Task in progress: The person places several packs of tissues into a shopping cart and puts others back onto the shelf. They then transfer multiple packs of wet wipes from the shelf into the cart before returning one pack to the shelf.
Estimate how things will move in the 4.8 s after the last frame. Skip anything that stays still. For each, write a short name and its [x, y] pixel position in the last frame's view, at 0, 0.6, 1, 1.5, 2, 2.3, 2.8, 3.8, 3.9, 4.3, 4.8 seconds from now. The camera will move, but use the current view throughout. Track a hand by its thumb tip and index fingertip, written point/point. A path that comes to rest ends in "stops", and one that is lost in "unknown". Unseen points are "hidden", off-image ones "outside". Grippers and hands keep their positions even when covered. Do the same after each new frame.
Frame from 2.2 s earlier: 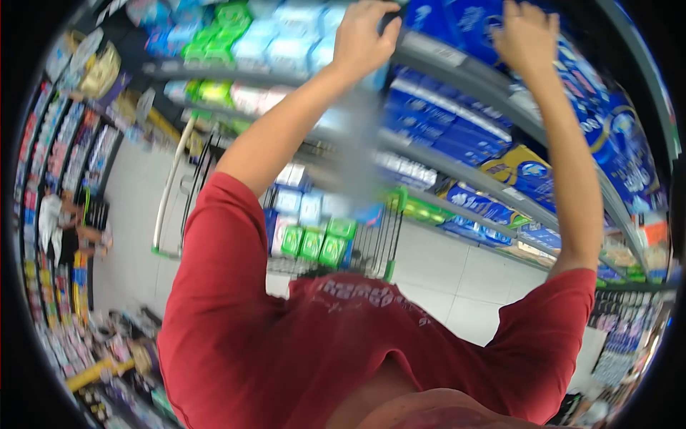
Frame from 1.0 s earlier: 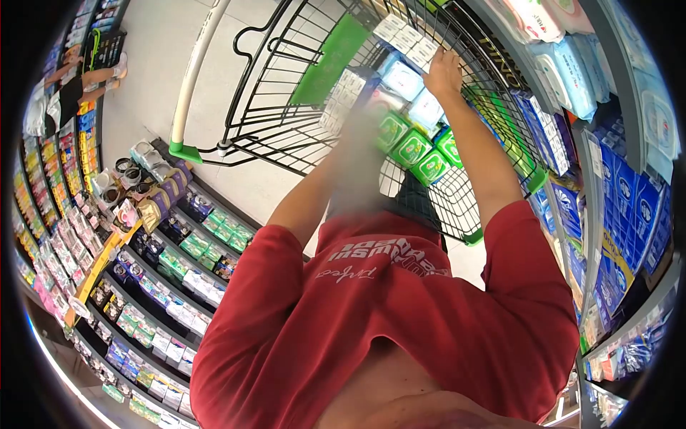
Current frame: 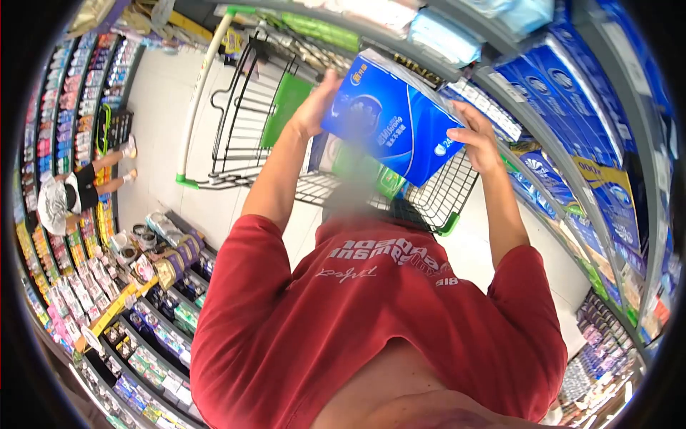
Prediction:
large blue tissue pack: [392, 118] [457, 117] [587, 153] hidden hidden hidden hidden hidden hidden hidden hidden
left hand: [331, 71]/[359, 83] [457, 188]/[453, 143] [538, 250]/[624, 182] unknown
right hand: [453, 133]/[450, 104] [514, 199]/[511, 172] unknown

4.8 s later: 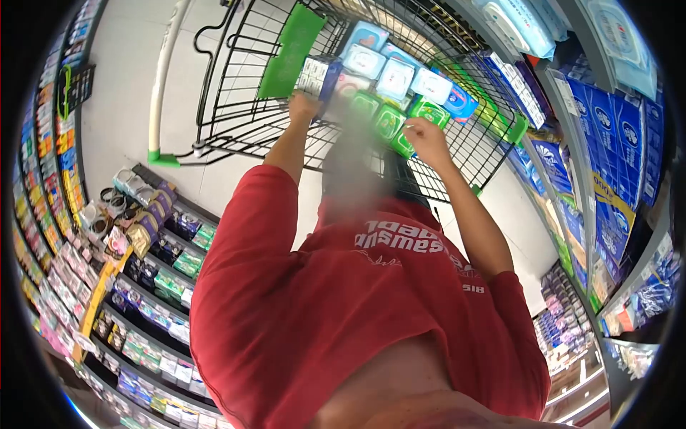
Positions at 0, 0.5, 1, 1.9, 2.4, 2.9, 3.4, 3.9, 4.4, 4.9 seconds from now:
large blue tissue pack: [318, 79] [324, 72] [379, 77] [576, 163] [574, 188] [539, 185] hidden hidden hidden hidden
left hand: [322, 103]/[299, 94] [323, 94]/[297, 83] [343, 73]/[349, 67] [534, 134]/[533, 139] [624, 168]/[604, 137] [574, 207]/[587, 149] unknown
right hand: [404, 132]/[407, 126] [406, 150]/[410, 144] [451, 128]/[436, 123] [585, 221]/[577, 191] [598, 258]/[594, 217] [616, 238]/[594, 205] unknown

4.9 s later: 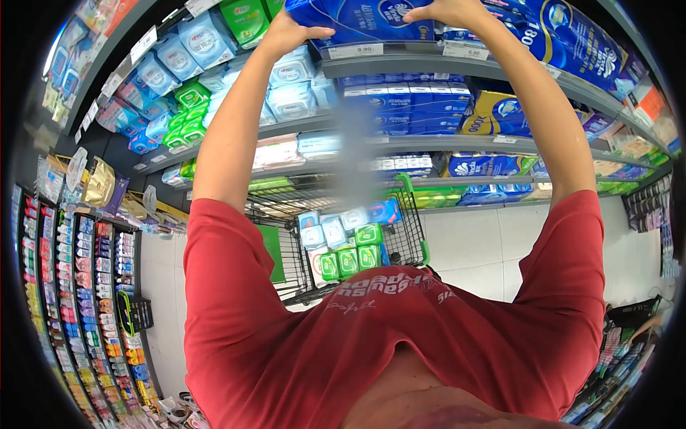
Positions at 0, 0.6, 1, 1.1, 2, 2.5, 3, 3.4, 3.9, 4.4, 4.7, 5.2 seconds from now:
wire shopping cart with green trim: [316, 240] [316, 240] [316, 240] [316, 240] [316, 240] [316, 240] [311, 249] [308, 250] [294, 257] [276, 263] [270, 269] [256, 289]
large blue tissue pack: [362, 15] [364, 17] [371, 20] [376, 19] [368, 12] hidden hidden hidden hidden hidden hidden hidden
left hand: [332, 32]/[323, 14] [333, 19]/outside [343, 17]/outside [344, 17]/outside [331, 41]/[302, 14] [304, 304]/[295, 301] [307, 307]/[299, 299] [304, 309]/[293, 299] [295, 314]/[289, 310] [283, 318]/[279, 316] [278, 325]/[273, 321] [269, 339]/[260, 334]
right hand: [415, 19]/outside [407, 5]/outside [412, 11]/outside [420, 18]/outside [410, 37]/[407, 7] [472, 328]/[475, 330] [410, 196]/[409, 197] [411, 275]/[414, 268] [400, 279]/[401, 270] [378, 262]/[382, 250] [367, 281]/[374, 261] [343, 307]/[350, 290]

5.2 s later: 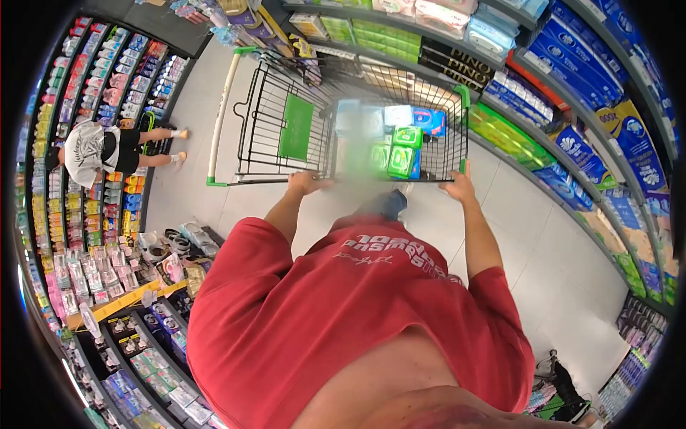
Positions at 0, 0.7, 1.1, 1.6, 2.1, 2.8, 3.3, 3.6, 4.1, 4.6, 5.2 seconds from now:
wire shopping cart with green trim: [343, 127] [310, 117] [287, 95] [277, 84] [281, 83] [296, 84] stops
green wet wipes pack: [406, 136] [406, 136] [406, 136] [406, 136] [406, 136] [341, 89] [339, 86] [325, 59] outside outside outside
left hand: [332, 186]/[318, 178] [300, 175]/[288, 170] [281, 154]/[271, 152] [274, 139]/[264, 138] [274, 133]/[266, 137] [333, 98]/[330, 102] [336, 99]/[334, 101] [326, 80]/[326, 82] outside outside outside
right hand: [440, 187]/[450, 174] [406, 169]/[415, 156] [386, 141]/[392, 132] [378, 126]/[384, 121] [371, 100]/[377, 94] [358, 98]/[354, 84] [351, 96]/[353, 82] [336, 87]/[340, 77] outside outside outside

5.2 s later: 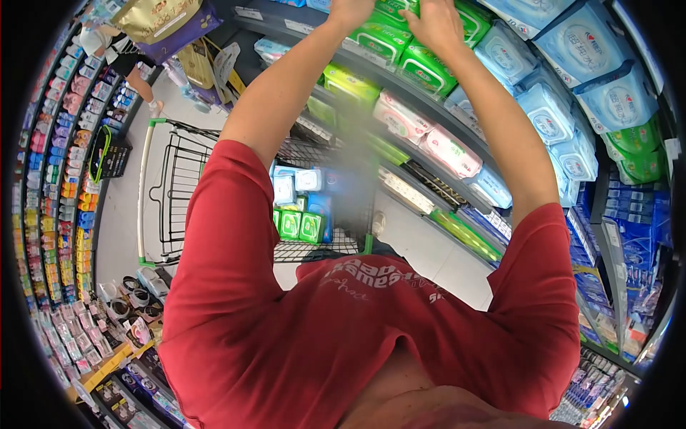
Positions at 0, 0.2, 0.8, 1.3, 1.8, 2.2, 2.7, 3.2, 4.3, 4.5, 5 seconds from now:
green wet wipes pack: [392, 9] [390, 7] [377, 2] [404, 11] [389, 20] hidden hidden hidden hidden hidden hidden
green wet wipes pack: [311, 227] [311, 227] [311, 227] [311, 227] [311, 227] [311, 227] [311, 226] [314, 223] [386, 10] [385, 12] [382, 5]
left hand: outside outside [368, 3]/outside outside [360, 13]/outside [269, 175]/[264, 172] [312, 241]/[312, 240] [308, 238]/[310, 240] [371, 17]/outside [370, 24]/[360, 1] [318, 94]/[312, 84]
right hand: [412, 11]/outside [411, 8]/outside [376, 6]/outside [411, 4]/outside [412, 13]/outside [341, 107]/[338, 86] [313, 223]/[318, 211] [314, 226]/[325, 220] [388, 32]/[424, 15] [387, 33]/[424, 18] [386, 72]/[411, 52]

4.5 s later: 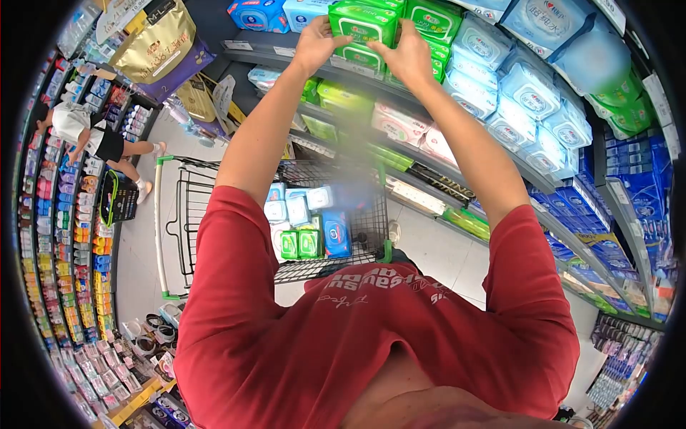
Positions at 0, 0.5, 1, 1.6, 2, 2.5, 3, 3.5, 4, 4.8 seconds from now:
green wet wipes pack: [309, 243] [309, 243] [309, 243] [309, 242] [314, 219] [405, 90] [440, 36] [434, 40] hidden hidden
left hand: [353, 39]/[339, 19] [316, 113]/[309, 104] [312, 253]/[311, 255] [304, 251]/[307, 247] [306, 227]/[308, 228] [375, 101]/[377, 61] [419, 30]/[420, 9] [333, 66]/[328, 46] [272, 247]/[274, 250] [288, 246]/[293, 244]
right hand: [369, 45]/[399, 24] [375, 81]/[394, 58] [349, 228]/[352, 220] [311, 242]/[308, 232] [322, 223]/[326, 212] [408, 118]/[429, 83] [446, 52]/[466, 37] [454, 56]/[479, 44] [312, 199]/[314, 190] [294, 242]/[293, 236]

